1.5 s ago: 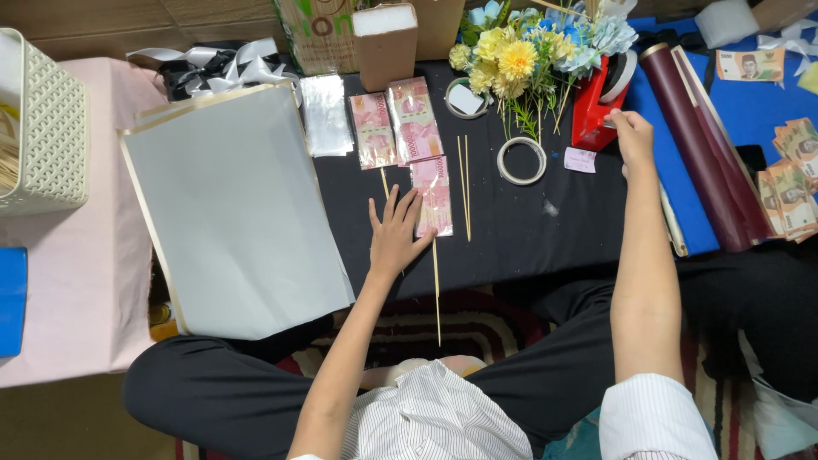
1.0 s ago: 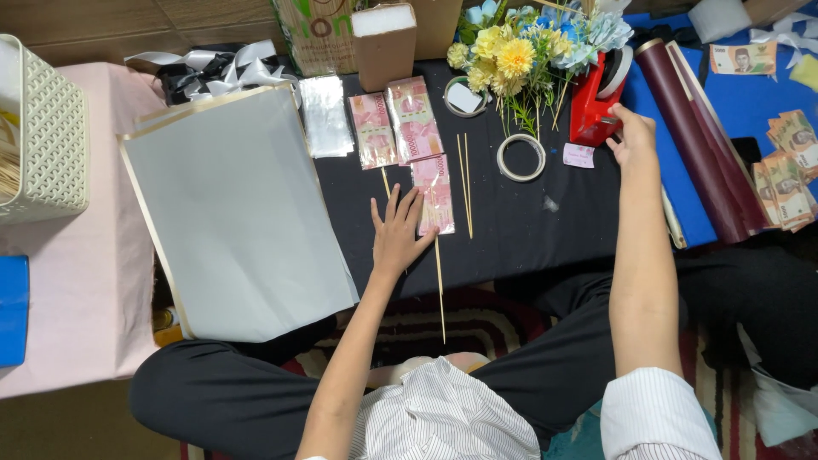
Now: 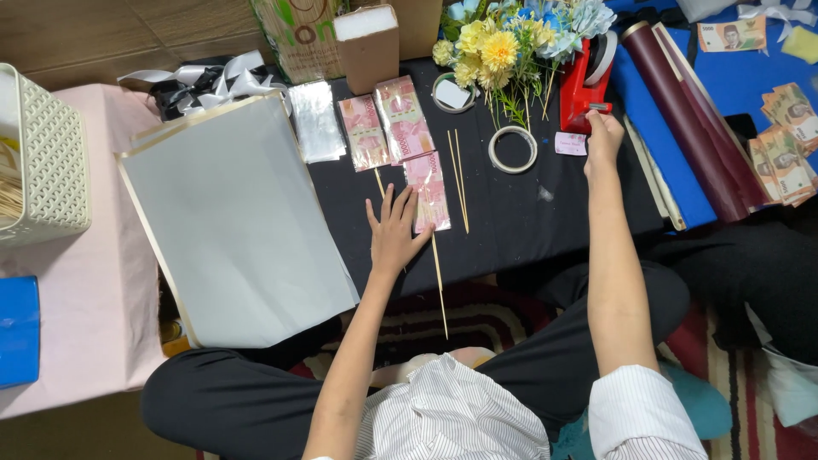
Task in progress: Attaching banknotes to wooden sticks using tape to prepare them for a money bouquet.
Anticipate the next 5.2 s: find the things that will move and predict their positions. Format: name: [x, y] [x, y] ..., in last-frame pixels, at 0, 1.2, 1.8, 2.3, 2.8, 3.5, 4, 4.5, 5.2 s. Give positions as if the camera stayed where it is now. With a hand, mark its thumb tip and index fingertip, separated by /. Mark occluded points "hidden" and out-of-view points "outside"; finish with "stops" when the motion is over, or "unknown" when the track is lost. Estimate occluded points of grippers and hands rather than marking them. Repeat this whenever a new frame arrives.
left hand: [433, 225]/[416, 193] [433, 225]/[416, 193] [435, 225]/[416, 193] [435, 226]/[417, 193] [433, 227]/[415, 194] [433, 226]/[415, 194] [432, 226]/[413, 194] [431, 226]/[412, 194] [413, 217]/[414, 200]
right hand: [587, 108]/[586, 112] [462, 192]/[449, 161] [433, 184]/[418, 150] [425, 186]/[413, 140] [421, 190]/[421, 137] [429, 191]/[425, 138] [423, 185]/[422, 138] [421, 187]/[421, 141] [614, 122]/[615, 109]

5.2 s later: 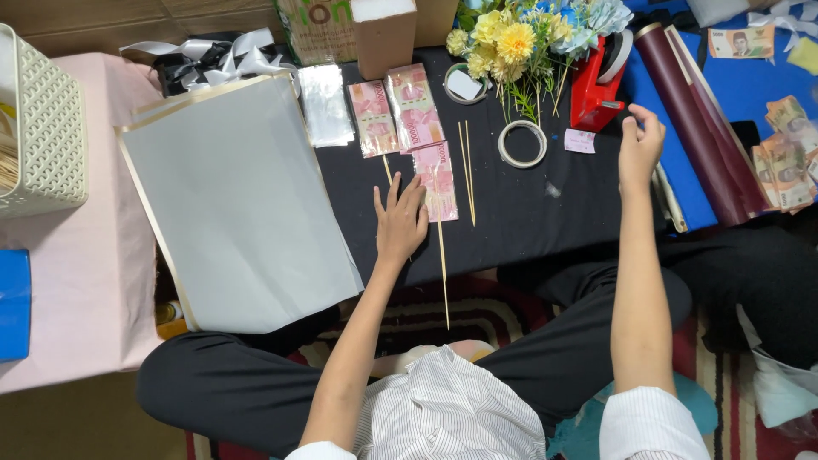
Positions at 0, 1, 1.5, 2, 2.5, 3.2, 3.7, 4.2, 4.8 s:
left hand: [423, 207]/[423, 190] [422, 210]/[428, 189] [423, 209]/[427, 189] [435, 211]/[428, 190] [448, 215]/[429, 188] [448, 218]/[430, 189] [446, 217]/[430, 187] [440, 208]/[428, 188] [435, 212]/[435, 197]
right hand: [628, 118]/[630, 106] [609, 94]/[606, 100] [598, 124]/[601, 131] [519, 176]/[514, 169] [456, 202]/[443, 174] [444, 207]/[432, 160] [444, 206]/[432, 157] stops

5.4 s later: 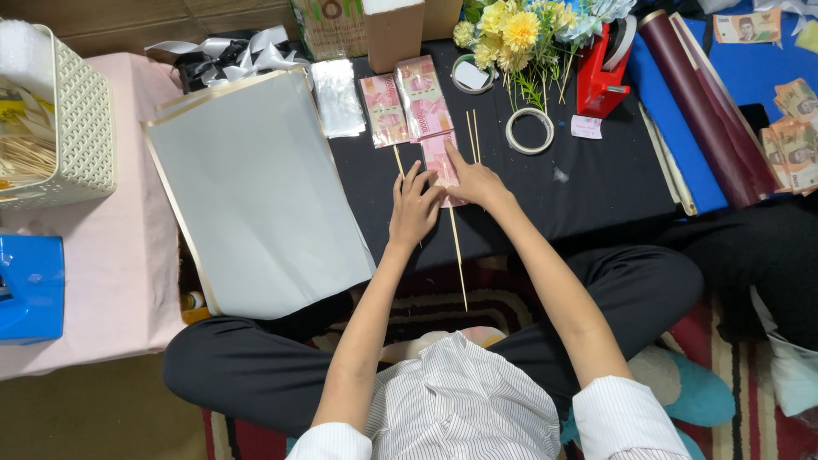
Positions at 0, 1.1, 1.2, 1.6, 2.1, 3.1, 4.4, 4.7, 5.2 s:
pink banknote on a wooden stick: [444, 171] [446, 173] [447, 178] [481, 178] [397, 110] [386, 109] stops
pink banknote in a clear sleeve: [423, 97] [423, 97] [423, 97] [423, 97] [423, 97] [423, 97] [423, 97] [423, 97] [440, 94]
left hand: [441, 199]/[442, 193] [422, 180]/[420, 164] [420, 179]/[418, 161] [404, 174]/[403, 158] [380, 178]/[378, 159] [394, 186]/[392, 166] [406, 187]/[403, 175] stops
right hand: [449, 190]/[447, 145] [466, 278]/[470, 285] [470, 283]/[473, 292] [504, 296]/[498, 303] [423, 207]/[424, 216] [428, 192]/[420, 196] [487, 136]/[486, 135] [439, 112]/[454, 107] [457, 114]/[459, 104]

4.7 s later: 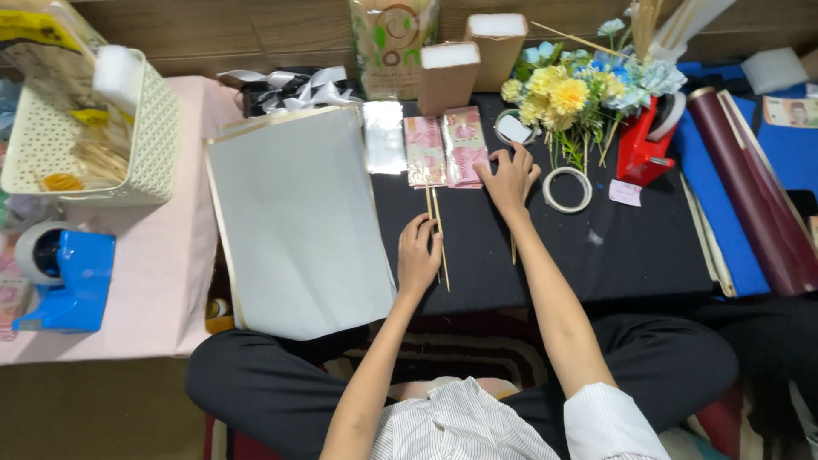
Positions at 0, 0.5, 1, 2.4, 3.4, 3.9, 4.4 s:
pink banknote in a clear sleeve: [465, 146] [479, 146] [474, 216] [474, 225] [476, 234] stops
long wooden stick: hidden hidden hidden hidden hidden outside [746, 7]
left hand: [439, 235]/[436, 223] [442, 236]/[436, 222] [438, 237]/[437, 226] [469, 253]/[458, 225] [472, 256]/[463, 224] [471, 255]/[463, 221] [475, 263]/[463, 234]
right hand: [476, 163]/[492, 160] [493, 166]/[497, 156] [506, 204]/[491, 201] [500, 247]/[483, 239] [641, 39]/[648, 0] outside outside

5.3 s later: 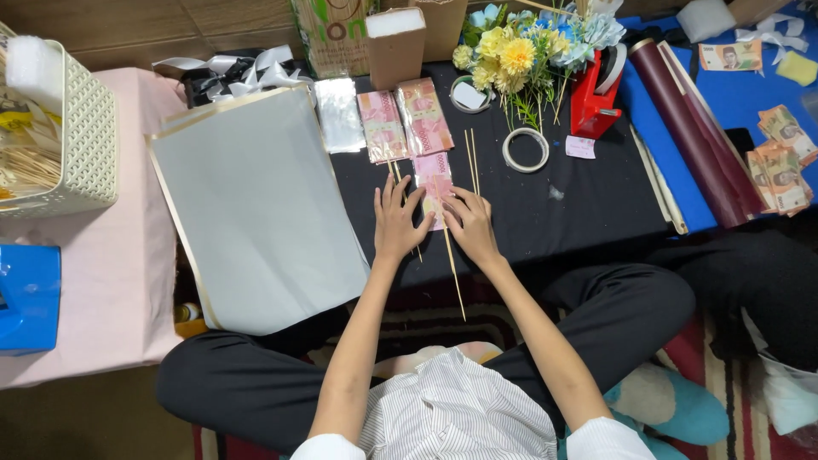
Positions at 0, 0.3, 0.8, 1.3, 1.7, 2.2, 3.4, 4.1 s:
left hand: [433, 214]/[422, 192] [428, 215]/[423, 193] [428, 217]/[422, 194] [428, 220]/[423, 195] [430, 221]/[423, 194] [429, 222]/[423, 194] [433, 222]/[425, 200] [444, 233]/[428, 195]

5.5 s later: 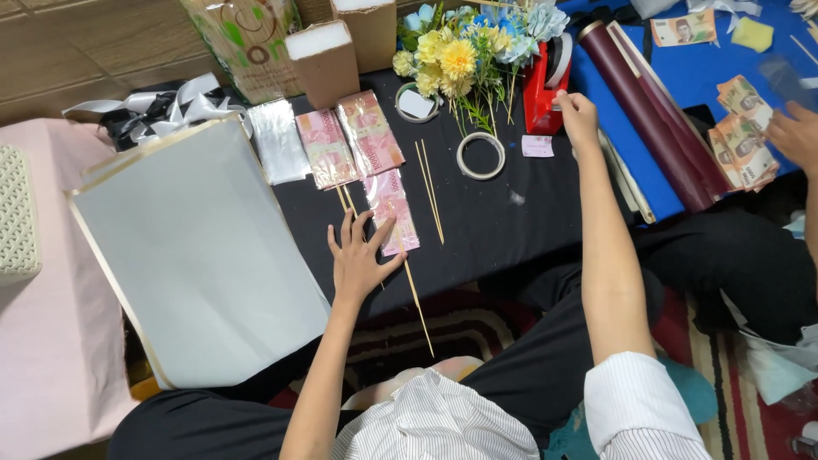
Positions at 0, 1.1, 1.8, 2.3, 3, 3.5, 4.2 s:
right hand: [557, 93]/[552, 100] [548, 141]/[547, 143] [398, 207]/[378, 174] [400, 204]/[378, 168] [384, 208]/[366, 163] [382, 209]/[373, 162] [394, 208]/[380, 161]

